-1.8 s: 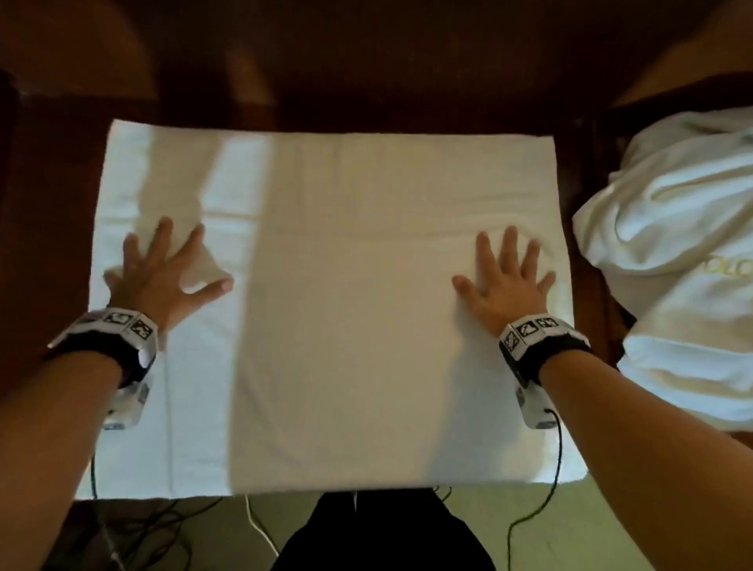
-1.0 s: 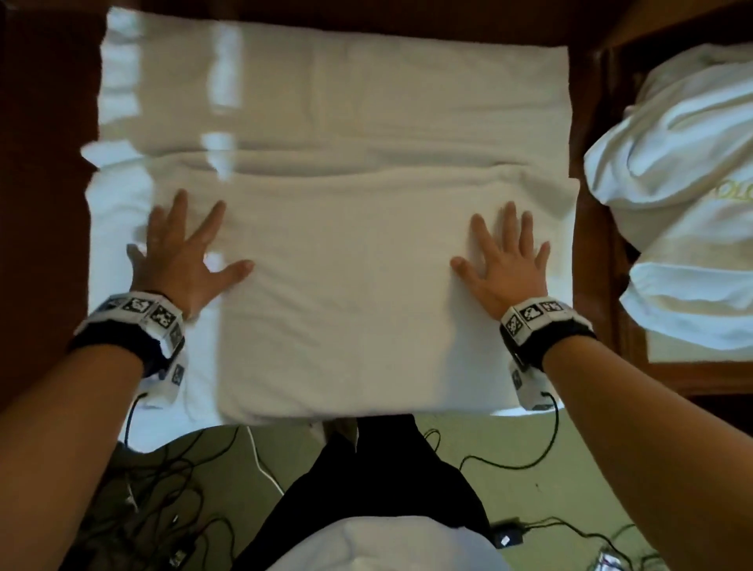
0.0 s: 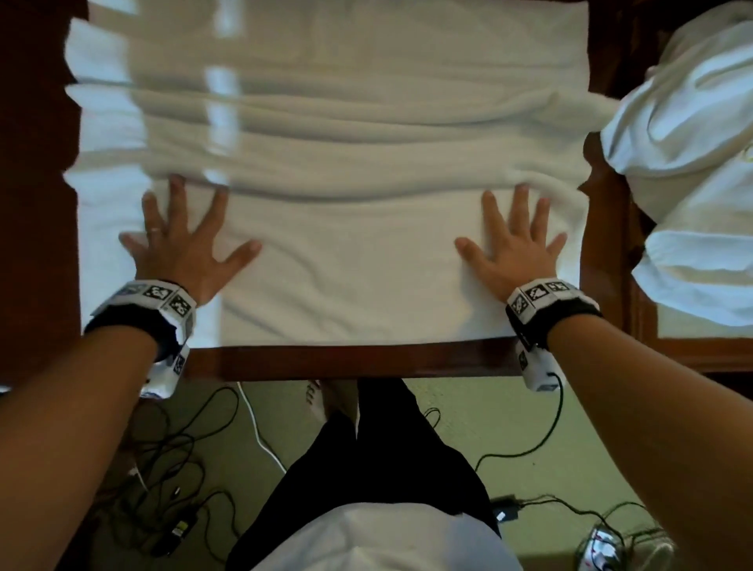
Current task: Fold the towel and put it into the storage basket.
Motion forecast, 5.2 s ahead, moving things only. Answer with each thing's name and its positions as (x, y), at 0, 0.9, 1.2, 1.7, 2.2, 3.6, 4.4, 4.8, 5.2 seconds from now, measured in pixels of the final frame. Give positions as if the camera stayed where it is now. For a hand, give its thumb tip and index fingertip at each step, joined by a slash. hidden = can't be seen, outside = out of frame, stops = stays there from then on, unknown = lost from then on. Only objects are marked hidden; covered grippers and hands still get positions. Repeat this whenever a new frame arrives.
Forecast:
white towel with gold lettering: (333, 165) (336, 210) (335, 212) (340, 231) (344, 169) (335, 204) (345, 239) (347, 243) (340, 237)
left hand: (257, 246)/(223, 191) (180, 406)/(220, 350) (131, 384)/(151, 380) (83, 282)/(107, 300) (112, 153)/(125, 163) (317, 310)/(299, 250) (230, 289)/(207, 258) (233, 134)/(218, 108) (224, 96)/(226, 58)
right hand: (461, 242)/(486, 198) (506, 394)/(470, 343) (537, 373)/(529, 365) (596, 308)/(578, 303) (565, 170)/(553, 169) (455, 267)/(472, 222) (447, 308)/(455, 267) (486, 147)/(482, 125) (493, 104)/(491, 62)

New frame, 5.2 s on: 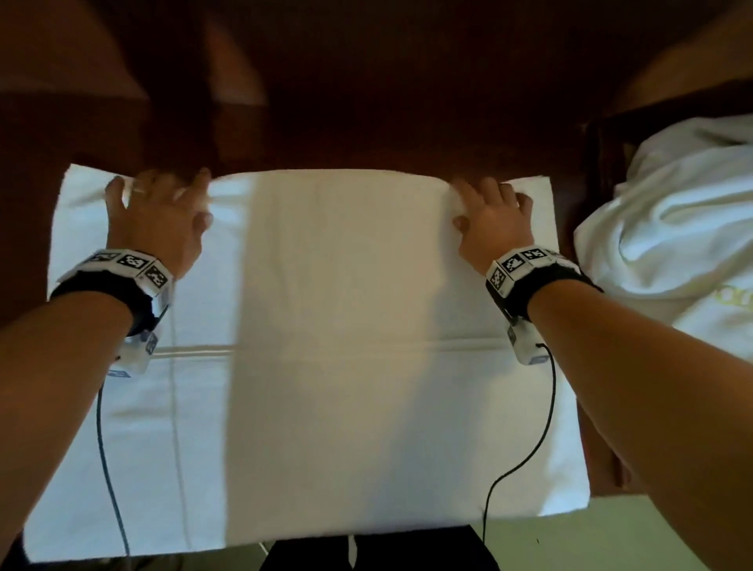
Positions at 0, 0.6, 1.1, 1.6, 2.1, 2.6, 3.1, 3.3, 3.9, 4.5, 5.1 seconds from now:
white towel with gold lettering: (312, 353) (308, 396) (313, 413) (308, 410) (307, 412) (307, 427) (295, 423) (295, 423) (295, 423) (277, 422) (424, 332)
left hand: (193, 222)/(197, 185) (110, 265)/(80, 263) (162, 514)/(164, 465) (169, 505)/(185, 452) (88, 517)/(111, 458) (192, 483)/(184, 408) (287, 466)/(266, 401) (293, 457)/(265, 396) (305, 447)/(279, 383) (298, 438)/(267, 377) (266, 474)/(266, 429)
right hand: (464, 221)/(460, 181) (523, 266)/(532, 264) (514, 505)/(506, 469) (531, 493)/(505, 437) (477, 490)/(446, 443) (337, 478)/(346, 420) (336, 464)/(344, 404) (501, 428)/(530, 382) (477, 426)/(496, 374) (515, 418)/(528, 405) (686, 149)/(695, 117)

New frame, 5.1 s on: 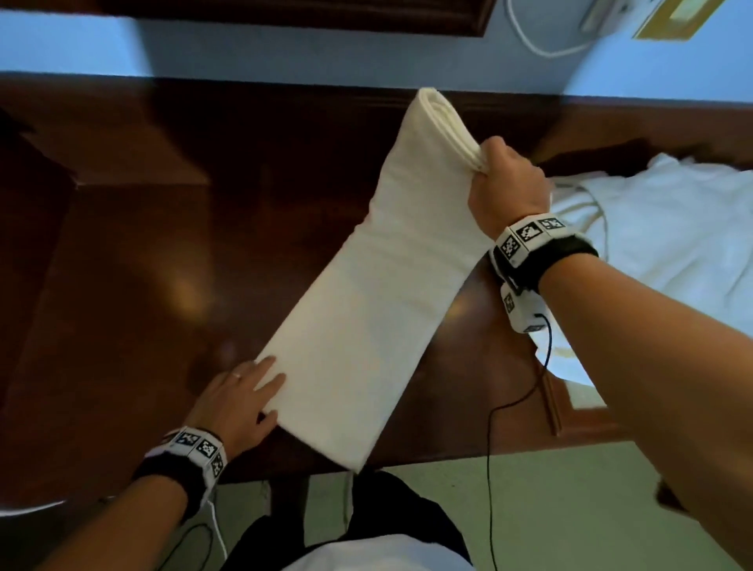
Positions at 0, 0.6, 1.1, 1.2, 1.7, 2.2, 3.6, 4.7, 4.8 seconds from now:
white towel with gold lettering: (376, 294) (354, 349) (360, 341) (360, 340) (353, 345) (356, 342) (499, 342) outside outside
left hand: (271, 422)/(270, 400) (259, 422)/(284, 384) (256, 410)/(278, 387) (256, 405)/(276, 384) (282, 424)/(268, 395) (311, 342)/(313, 303) (489, 337)/(454, 316) outside outside
right hand: (484, 171)/(486, 158) (349, 459)/(344, 411) (373, 466)/(371, 431) (377, 463)/(375, 433) (351, 454)/(363, 449) (382, 386)/(401, 365) (567, 378)/(593, 381) outside outside

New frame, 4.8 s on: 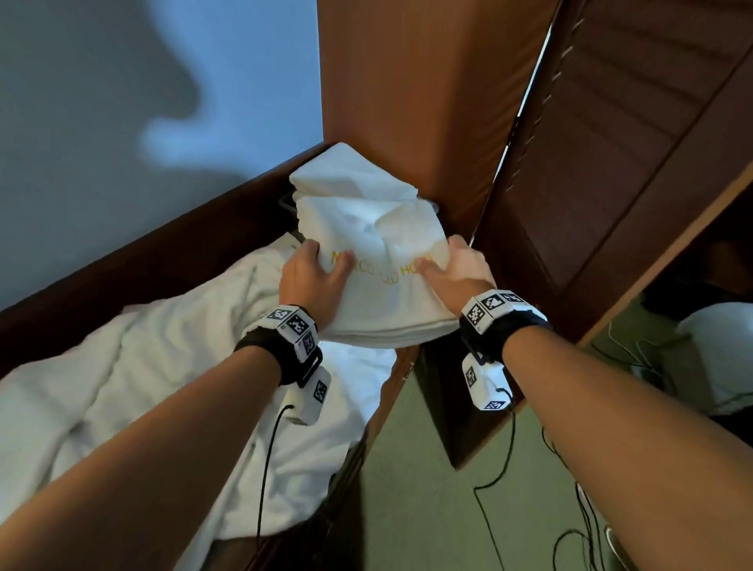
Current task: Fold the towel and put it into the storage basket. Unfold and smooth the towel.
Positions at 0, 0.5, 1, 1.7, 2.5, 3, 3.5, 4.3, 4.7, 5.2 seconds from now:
white towel with gold lettering: (376, 271) (387, 183) (358, 139) (358, 164) (356, 169) (330, 172) stops
white towel with gold lettering: (77, 400) (77, 400) (77, 400) (77, 400) (77, 400) (77, 400) (108, 513) (48, 516) outside outside
left hand: (349, 248)/(327, 266) (374, 186)/(362, 197) (367, 153)/(355, 160) (352, 167)/(324, 178) (326, 185)/(311, 178) (177, 258)/(168, 266) (48, 463)/(3, 458) outside outside unknown
right hand: (418, 257)/(442, 254) (416, 172)/(429, 169) (385, 138)/(392, 136) (388, 168)/(388, 158) (362, 197)/(365, 185) (282, 246)/(283, 248) (153, 375)/(157, 366) outside outside unknown

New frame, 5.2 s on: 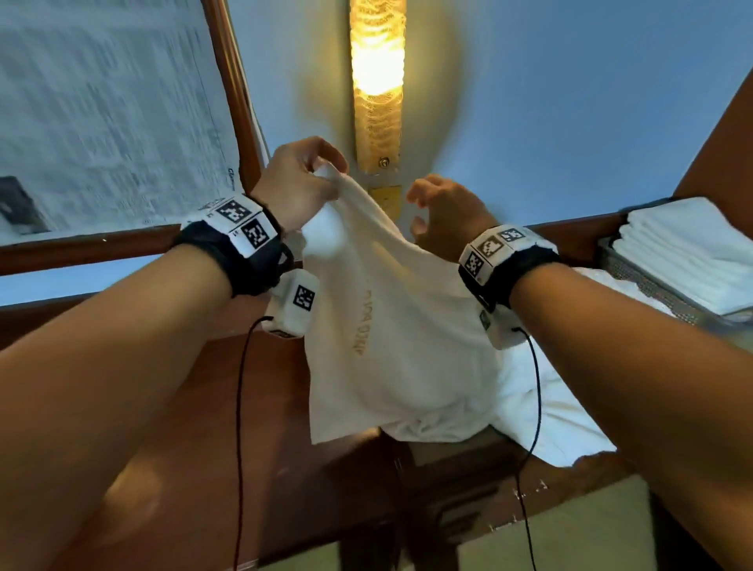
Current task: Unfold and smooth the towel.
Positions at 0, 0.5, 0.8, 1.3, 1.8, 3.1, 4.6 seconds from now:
white towel with gold lettering: (394, 330) (411, 326) (398, 309) (389, 341) (371, 259) (304, 346) (259, 419)
left hand: (332, 191)/(347, 172) (369, 222)/(354, 199) (353, 260)/(354, 277) (334, 171)/(344, 182) (24, 176)/(43, 196) (99, 261)/(116, 294) outside
right hand: (416, 217)/(410, 205) (369, 201)/(376, 200) (386, 160)/(388, 154) (365, 250)/(388, 251) (394, 187)/(399, 193) (191, 263)/(194, 272) (92, 417)/(88, 409)

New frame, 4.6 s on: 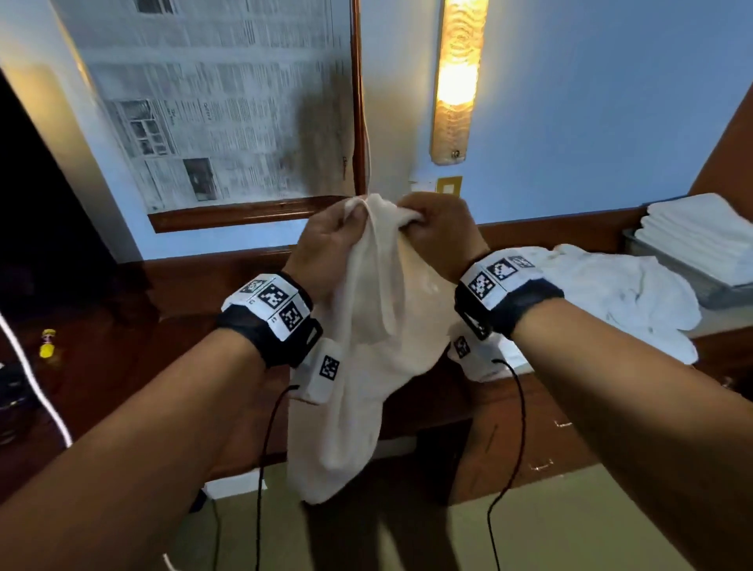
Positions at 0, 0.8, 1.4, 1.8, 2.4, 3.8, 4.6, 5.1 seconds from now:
white towel with gold lettering: (365, 336) (303, 443) (310, 397) (333, 386) (295, 350) (224, 313) (288, 360) (312, 350)
left hand: (363, 208)/(382, 213) (260, 251)/(283, 268) (225, 170)/(255, 190) (288, 202)/(317, 220) (264, 175)/(287, 208) outside/(171, 26) (241, 118)/(246, 150) (168, 136)/(184, 162)
right hand: (405, 217)/(392, 222) (379, 296)/(353, 294) (379, 341)/(386, 354) (333, 199)/(356, 234) (440, 266)/(439, 279) outside/(142, 2) (249, 143)/(260, 160) (418, 349)/(425, 358)

